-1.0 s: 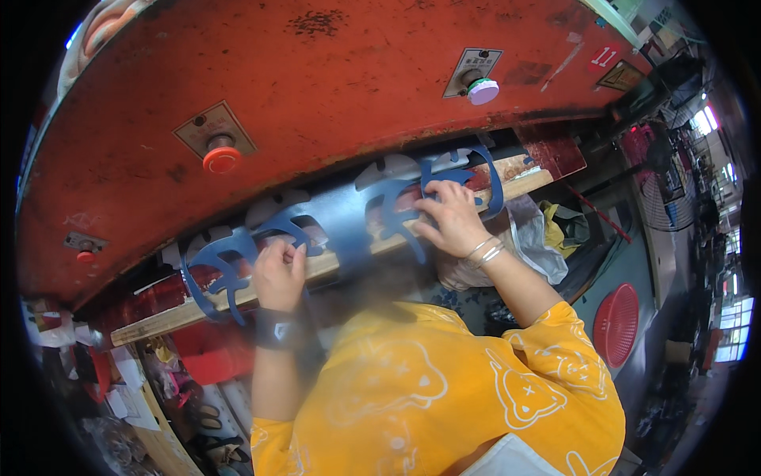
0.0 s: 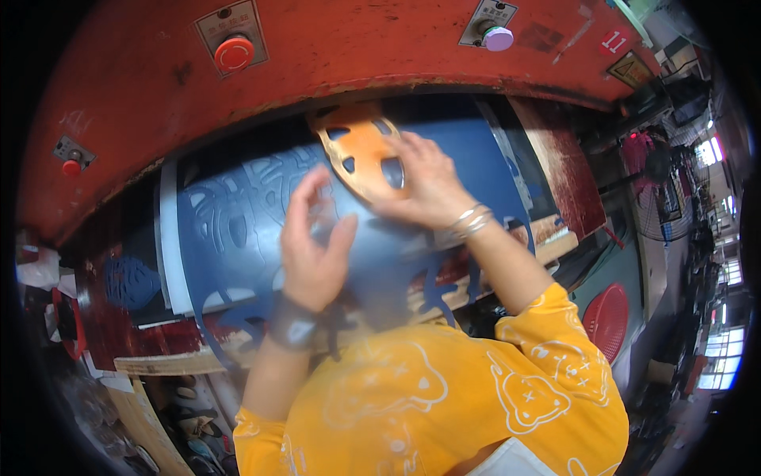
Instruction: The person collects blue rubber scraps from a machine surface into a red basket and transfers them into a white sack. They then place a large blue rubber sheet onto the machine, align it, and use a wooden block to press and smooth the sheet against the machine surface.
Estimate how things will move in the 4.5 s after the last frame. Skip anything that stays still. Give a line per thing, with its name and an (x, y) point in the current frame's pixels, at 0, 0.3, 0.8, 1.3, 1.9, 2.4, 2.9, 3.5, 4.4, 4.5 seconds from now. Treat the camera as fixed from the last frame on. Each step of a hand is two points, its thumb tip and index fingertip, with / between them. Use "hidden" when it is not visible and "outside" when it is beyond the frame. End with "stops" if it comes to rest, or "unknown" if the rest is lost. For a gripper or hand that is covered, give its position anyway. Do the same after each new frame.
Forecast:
orange cutting die: (363, 152) (351, 125) (428, 118) (438, 121) (455, 164) (455, 164) (455, 164) (455, 164) (503, 107) (514, 118)
large blue rubber sheet: (357, 232) (357, 232) (357, 232) (357, 232) (357, 232) (356, 273) (348, 271) (348, 224) (342, 174) (342, 174)
left hand: (355, 218)/(325, 181) (372, 182)/(319, 146) (385, 210)/(355, 166) (464, 234)/(463, 205) (329, 316)/(322, 318) (314, 288)/(295, 283) (309, 279)/(289, 283) (314, 302)/(297, 297) (425, 171)/(407, 132) (424, 171)/(407, 133)
right hand: (379, 200)/(389, 144) (359, 196)/(361, 135) (439, 169)/(440, 123) (452, 175)/(445, 124) (550, 130)/(586, 109) (564, 185)/(585, 160) (493, 229)/(499, 217) (505, 198)/(518, 177) (525, 113)/(487, 94) (541, 127)/(501, 101)

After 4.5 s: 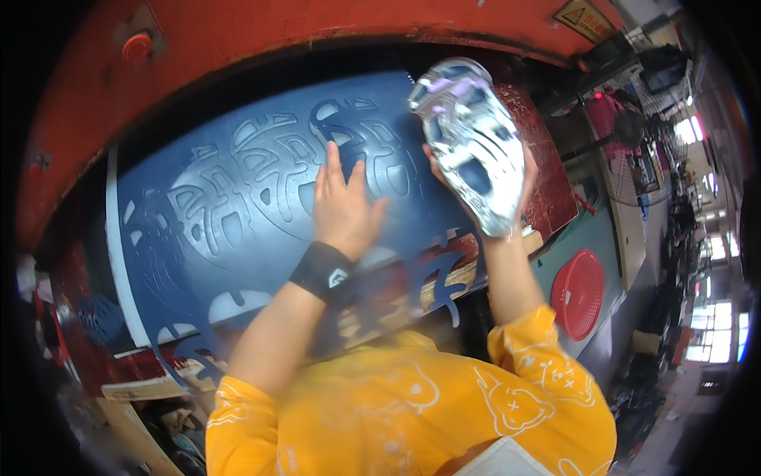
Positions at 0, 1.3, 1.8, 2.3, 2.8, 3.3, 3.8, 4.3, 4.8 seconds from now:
orange cutting die: (471, 143) (490, 183) stops
large blue rubber sheet: (291, 220) (295, 226) (294, 220) (286, 240) stops
blue rubber shoe cutout: (363, 143) (363, 143) (363, 143) (288, 151) (306, 153) (179, 154) hidden hidden hidden
blue rubber shoe cutout: (276, 169) (276, 169) (276, 169) (276, 169) (276, 169) (276, 169) (288, 212) (251, 172) (240, 172)
branched blue rubber scrap: hidden hidden hidden hidden hidden (380, 186) (382, 185) (394, 210) hidden
left hand: (382, 202)/(358, 163) (156, 345)/(140, 334) (250, 300)/(238, 265) (321, 164)/(318, 122) (293, 134)/(315, 113) (282, 251)/(310, 200) (324, 320)/(354, 279) (230, 199)/(243, 144) (209, 192)/(220, 144)
right hand: (505, 144)/(458, 118) (482, 239)/(487, 228) (463, 248)/(442, 247) (458, 246)/(462, 228) (360, 217)/(367, 204) (406, 225)/(410, 223) (411, 224)/(415, 221) (416, 219)/(426, 207) (247, 236)/(276, 200)

